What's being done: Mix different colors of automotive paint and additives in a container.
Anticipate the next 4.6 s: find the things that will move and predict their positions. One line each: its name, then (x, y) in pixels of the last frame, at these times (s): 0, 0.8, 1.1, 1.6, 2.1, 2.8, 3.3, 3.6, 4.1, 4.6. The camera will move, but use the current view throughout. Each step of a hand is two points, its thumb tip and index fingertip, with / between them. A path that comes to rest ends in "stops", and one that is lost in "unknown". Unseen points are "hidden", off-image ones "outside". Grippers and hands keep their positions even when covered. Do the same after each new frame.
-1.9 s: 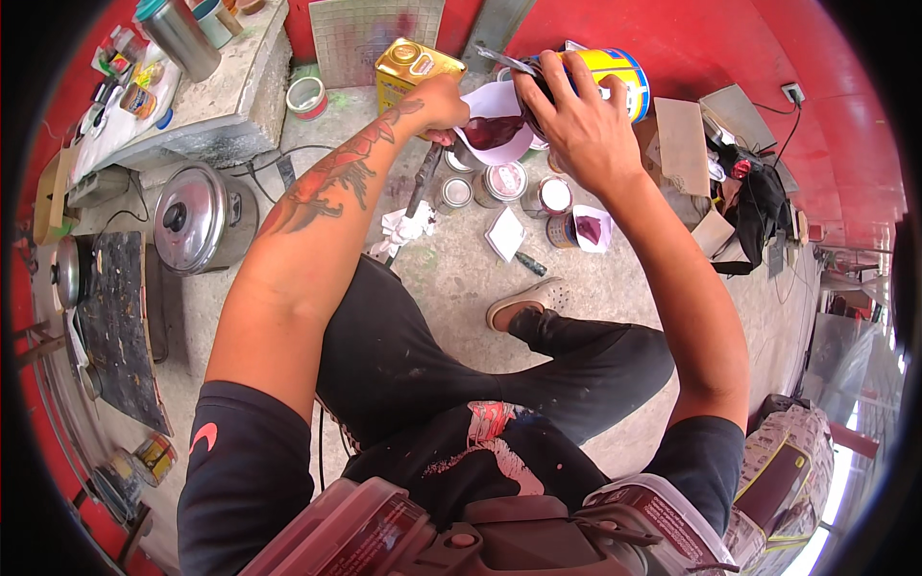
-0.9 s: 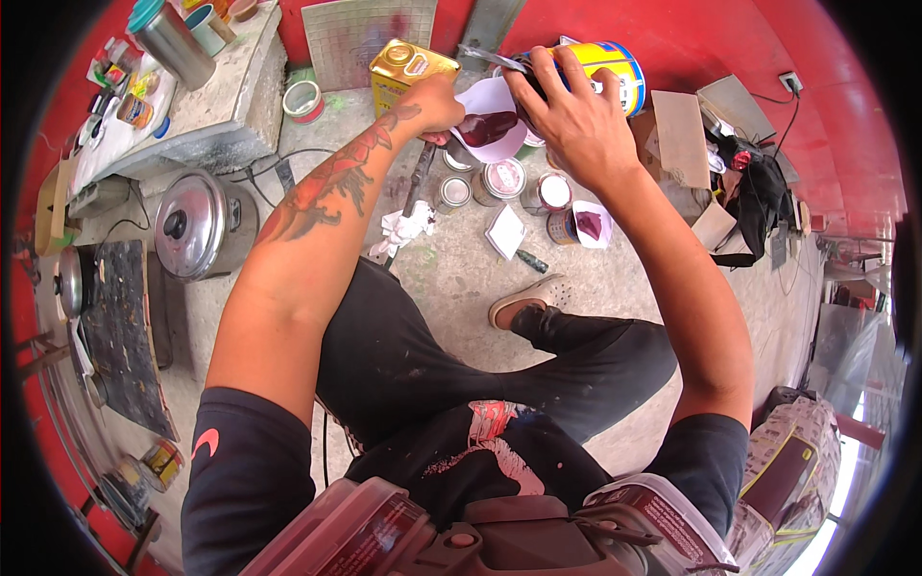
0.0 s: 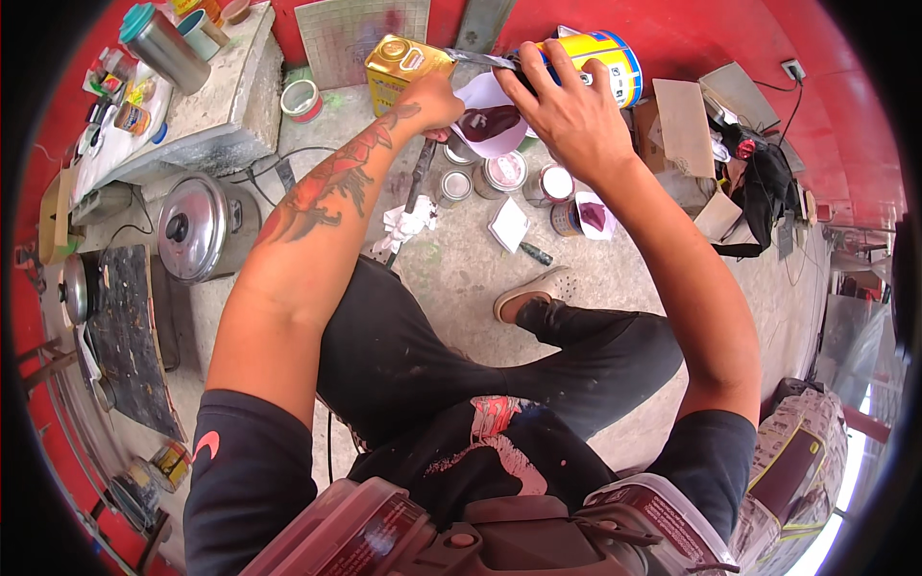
yellow and blue can of dark red paint: (583, 73) (579, 68) (577, 63) (578, 56) (583, 52) (591, 49) (596, 44) (595, 42) (593, 39) (548, 72)
metal stirring spatula: (480, 59) (465, 60) (457, 60) (450, 59) (442, 59) (431, 60) (424, 55) (423, 53) (421, 50) (508, 32)
right hand: (534, 103)/(507, 69) (524, 101)/(497, 68) (519, 98)/(492, 66) (528, 94)/(484, 61) (512, 88)/(494, 51) (502, 91)/(479, 51) (508, 87)/(481, 40) unknown

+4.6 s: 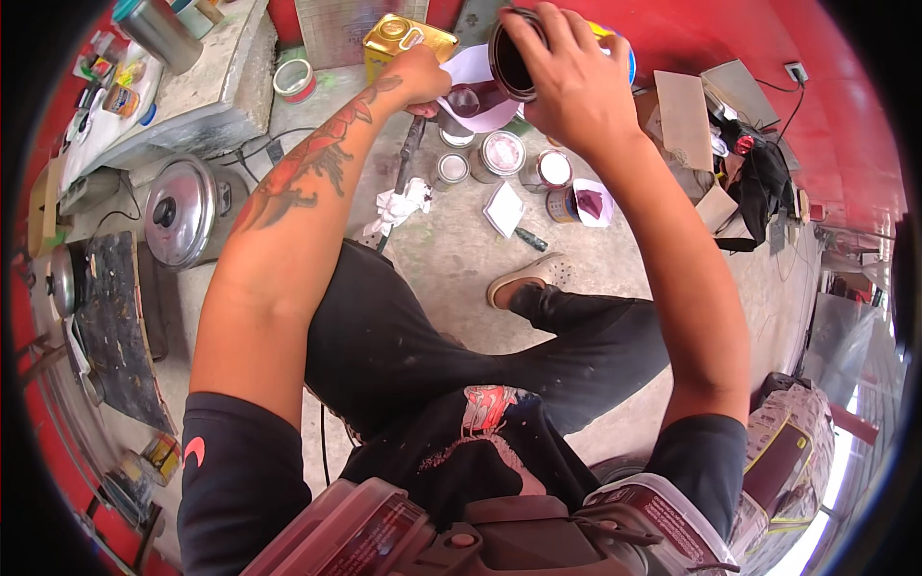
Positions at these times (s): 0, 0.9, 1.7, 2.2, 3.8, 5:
yellow and blue can of dark red paint: (559, 55) (458, 121) (419, 140) hidden (426, 137) (426, 137)
white paper cone paint strainer: (477, 89) (352, 92) (347, 100) (415, 116) (512, 191) (518, 187)
spray gun with paint cup: (415, 134) (351, 156) (354, 160) (433, 158) (461, 225) (460, 215)
metal stirring spatula: (517, 13) (501, 102) (439, 119) (444, 110) stops
left hand: (446, 87)/(436, 90) (335, 96)/(332, 95) (331, 99)/(329, 101) (392, 112)/(390, 108) (506, 142)/(482, 137) (515, 167)/(504, 171)
right hand: (523, 82)/(520, 15) (442, 152)/(483, 98) (433, 172)/(437, 125) (412, 161)/(452, 107) (487, 219)/(530, 188) (487, 218)/(531, 189)

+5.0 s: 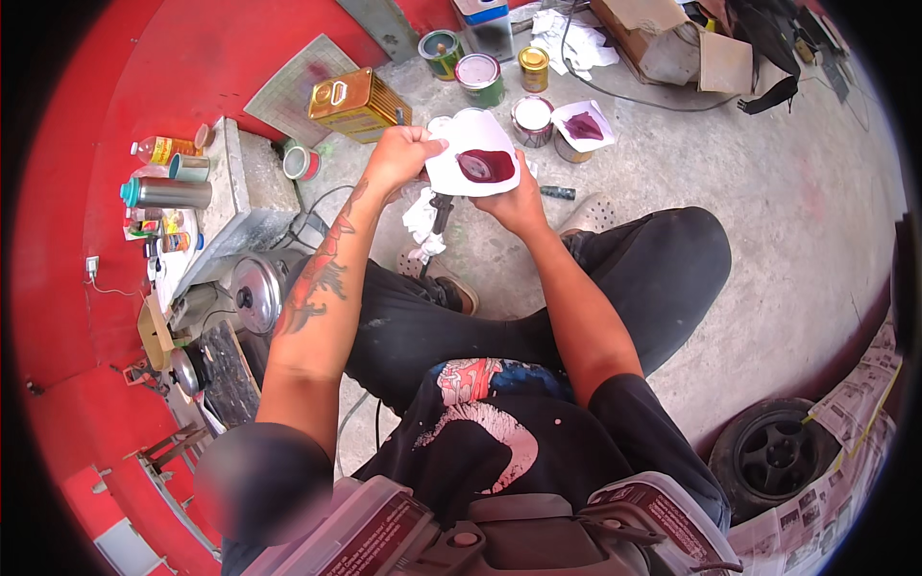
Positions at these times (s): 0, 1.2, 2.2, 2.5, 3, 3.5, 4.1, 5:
white paper cone paint strainer: (474, 156) (476, 159) (420, 154) (338, 160) (302, 147) (304, 147) (317, 130) (312, 129)
spray gun with paint cup: (442, 206) (442, 208) (394, 218) (344, 223) (318, 209) (312, 171) (325, 152) (321, 152)
gold rectangular tin: (357, 105) (357, 105) (357, 105) (357, 105) (359, 101) (311, 80) (287, 83) (280, 84)
left hand: (448, 142)/(441, 151) (443, 147)/(440, 157) (429, 190)/(417, 149) (363, 185)/(343, 155) (325, 159)/(301, 148) (323, 157)/(300, 155) (334, 146)/(310, 144) (330, 146)/(306, 142)
right hand: (470, 196)/(499, 149) (470, 197)/(496, 153) (412, 197)/(427, 142) (371, 179)/(364, 116) (381, 114)/(348, 84) (341, 71)/(302, 71) (311, 69)/(295, 79) (315, 62)/(283, 76)

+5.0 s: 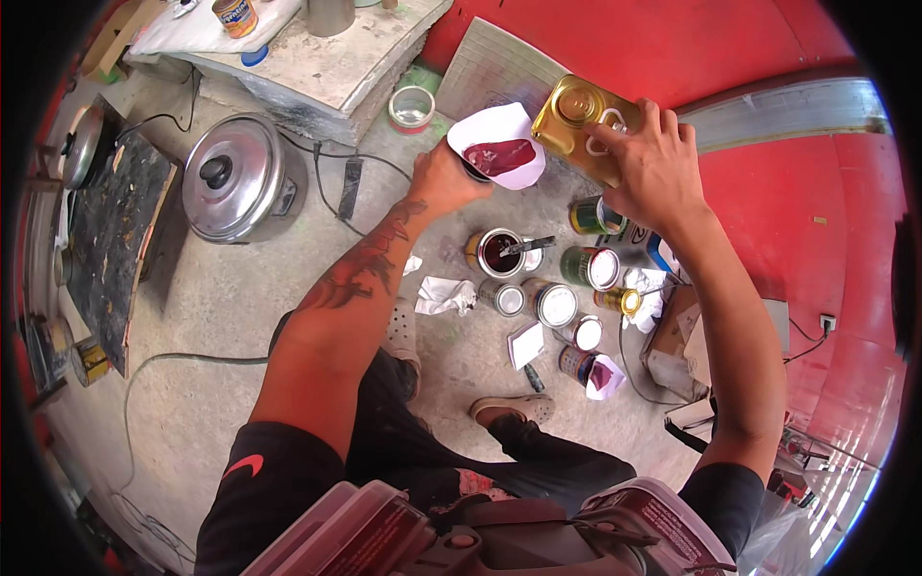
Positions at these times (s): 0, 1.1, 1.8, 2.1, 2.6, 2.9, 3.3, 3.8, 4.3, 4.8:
white paper cone paint strainer: (497, 145) (506, 162) (549, 183) (560, 177) (556, 186) (549, 190) (544, 202) (546, 210) stops
spray gun with paint cup: (473, 170) (479, 183) (503, 195) (509, 195) (508, 201) (506, 204) (504, 213) stops
gold rectangular tin: (588, 130) (583, 169) stops
left hand: (489, 184)/(474, 139) (501, 201)/(491, 151) (509, 220)/(504, 159) (513, 227)/(507, 165) (512, 230)/(510, 165) (511, 230)/(508, 165) (512, 240)/(509, 177) (508, 250)/(512, 189) (506, 247)/(506, 187) (504, 247)/(505, 186)
right hand: (625, 180)/(596, 128) (572, 175)/(564, 178) (588, 201)/(586, 210) (600, 199)/(597, 206) (598, 204)/(597, 212) (589, 208)/(588, 216) (579, 221)/(578, 229) (578, 232)/(577, 240) (577, 238)/(574, 245) (576, 240)/(572, 247)

